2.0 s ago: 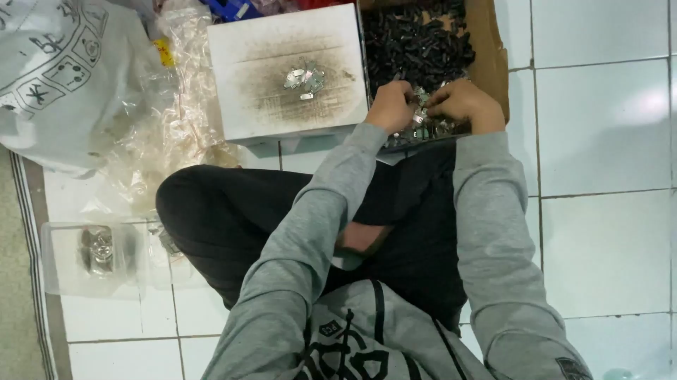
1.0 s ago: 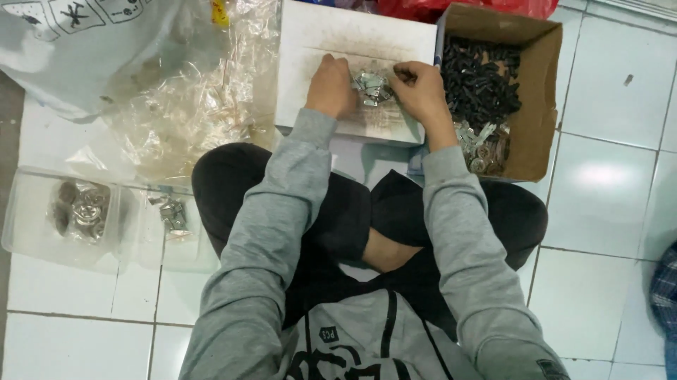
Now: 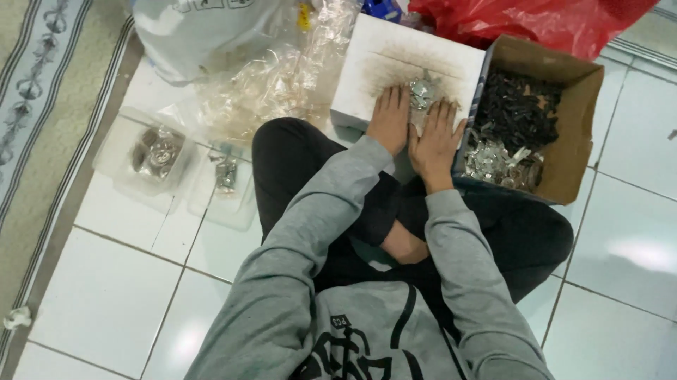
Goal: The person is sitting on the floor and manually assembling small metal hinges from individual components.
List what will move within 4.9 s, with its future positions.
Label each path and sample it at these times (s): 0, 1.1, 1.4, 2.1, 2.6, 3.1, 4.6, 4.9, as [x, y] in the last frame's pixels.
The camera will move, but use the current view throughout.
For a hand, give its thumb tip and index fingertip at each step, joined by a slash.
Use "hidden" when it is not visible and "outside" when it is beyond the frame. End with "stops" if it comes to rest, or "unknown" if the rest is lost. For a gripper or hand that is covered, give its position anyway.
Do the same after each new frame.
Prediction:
small clear zip bag: hidden hidden hidden [277, 50] [269, 45] [431, 129] [420, 88] [419, 89]
left hand: [410, 119]/[407, 85] [302, 48]/[300, 42] [283, 56]/[285, 56] [283, 41]/[272, 46] [266, 53]/[265, 48] [431, 137]/[431, 137] [414, 84]/[414, 82] [416, 83]/[417, 79]
right hand: [409, 124]/[436, 101] [416, 123]/[445, 99] [416, 125]/[441, 103] [420, 124]/[445, 102] [428, 122]/[456, 101] [434, 127]/[434, 127] [444, 116]/[463, 104] [430, 107]/[450, 100]

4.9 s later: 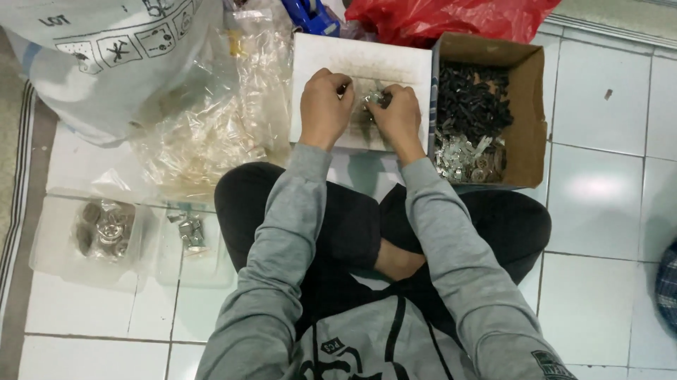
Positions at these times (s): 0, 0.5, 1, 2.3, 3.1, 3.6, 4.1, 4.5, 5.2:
small clear zip bag: [352, 93] [350, 91] [353, 88] [354, 94] [359, 91] [359, 87] [361, 81] [350, 92] [353, 93]
small silver metal plate: hidden hidden [392, 77] [356, 91] hidden hidden hidden hidden hidden
left hand: [348, 87]/[348, 83] [340, 86]/[344, 60] [347, 79]/[348, 78] [345, 84]/[352, 70] [352, 91]/[362, 67] [351, 80]/[356, 54] [353, 87]/[355, 69] [338, 83]/[340, 73] [341, 92]/[344, 84]
right hand: [367, 106]/[385, 96] [375, 103]/[381, 101] [391, 85]/[396, 82] [367, 97]/[362, 88] [366, 92]/[363, 80] [369, 84]/[370, 76] [370, 73]/[368, 74] [361, 123]/[391, 87] [378, 93]/[379, 91]

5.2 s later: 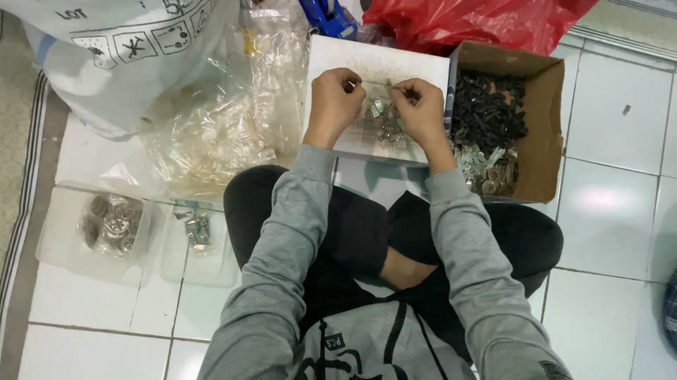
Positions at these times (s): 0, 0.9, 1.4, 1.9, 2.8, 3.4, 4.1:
small silver metal plate: [388, 85] [372, 86] hidden hidden hidden hidden hidden
small silver metal plate: hidden hidden hidden [381, 111] [376, 80] hidden hidden
left hand: [357, 92]/[360, 84] [364, 91]/[369, 83] [347, 80]/[348, 67] [350, 84]/[352, 73] [354, 84]/[354, 75] [355, 86]/[357, 80] [376, 106]/[372, 64]
right hand: [393, 95]/[393, 92] [376, 94]/[377, 83] [363, 108]/[360, 88] [386, 123]/[382, 100] [385, 82]/[384, 70] [369, 100]/[366, 92] [385, 78]/[382, 73]

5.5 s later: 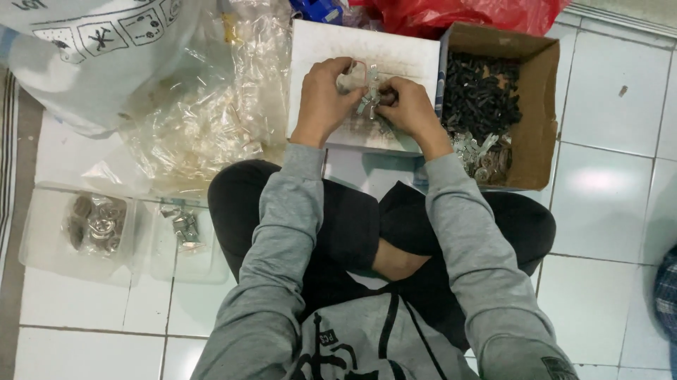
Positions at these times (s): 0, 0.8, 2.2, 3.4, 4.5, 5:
small clear zip bag: [352, 77] [348, 75] [351, 74] [345, 73] [342, 72] [338, 67]
left hand: [360, 93]/[351, 63] [358, 89]/[347, 60] [355, 89]/[345, 63] [349, 87]/[338, 59] [352, 85]/[340, 58] [347, 79]/[334, 52]
right hand: [381, 114]/[382, 94] [350, 65]/[356, 57] [375, 80]/[381, 75] [360, 97]/[353, 84] [348, 68]/[348, 46] [368, 124]/[386, 83]

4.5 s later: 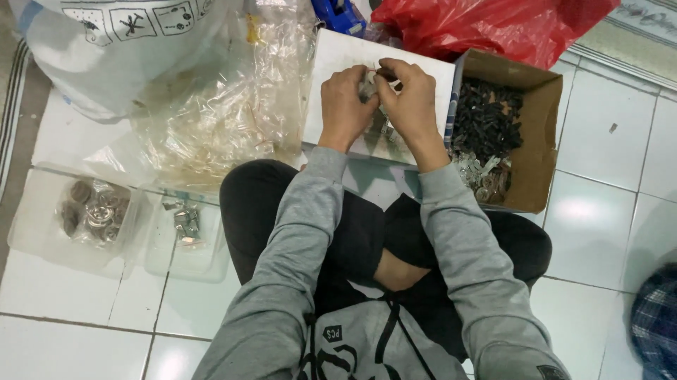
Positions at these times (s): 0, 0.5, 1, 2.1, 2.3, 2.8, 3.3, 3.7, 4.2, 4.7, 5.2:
small silver metal plate: hidden hidden [388, 116] [402, 91] [389, 74] hidden hidden hidden hidden hidden hidden
right hand: [379, 82]/[381, 62] [385, 137]/[405, 100] [390, 126]/[393, 116] [402, 97]/[409, 91] [391, 79]/[396, 75] [390, 84]/[388, 78] [406, 132]/[409, 119] [396, 138]/[401, 130] [397, 134]/[399, 129] [384, 83]/[389, 68] [376, 104]/[378, 97]

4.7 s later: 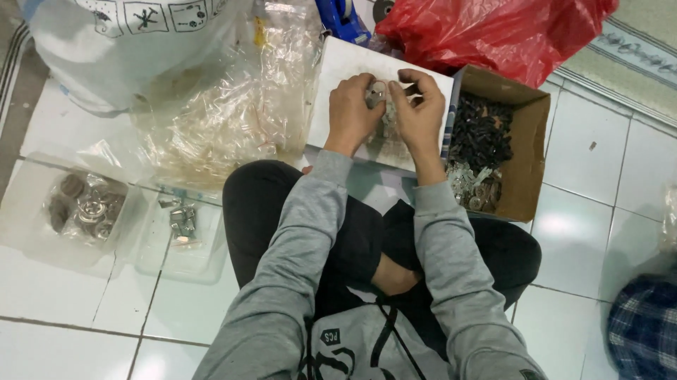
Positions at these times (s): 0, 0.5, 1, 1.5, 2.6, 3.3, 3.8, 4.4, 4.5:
right hand: [393, 88]/[399, 73] [380, 108]/[382, 102] [393, 108]/[394, 103] [385, 79]/[386, 76] [402, 97]/[405, 95] [381, 137]/[394, 120] [387, 130]/[389, 125] [388, 86]/[385, 79] [395, 89]/[392, 82]

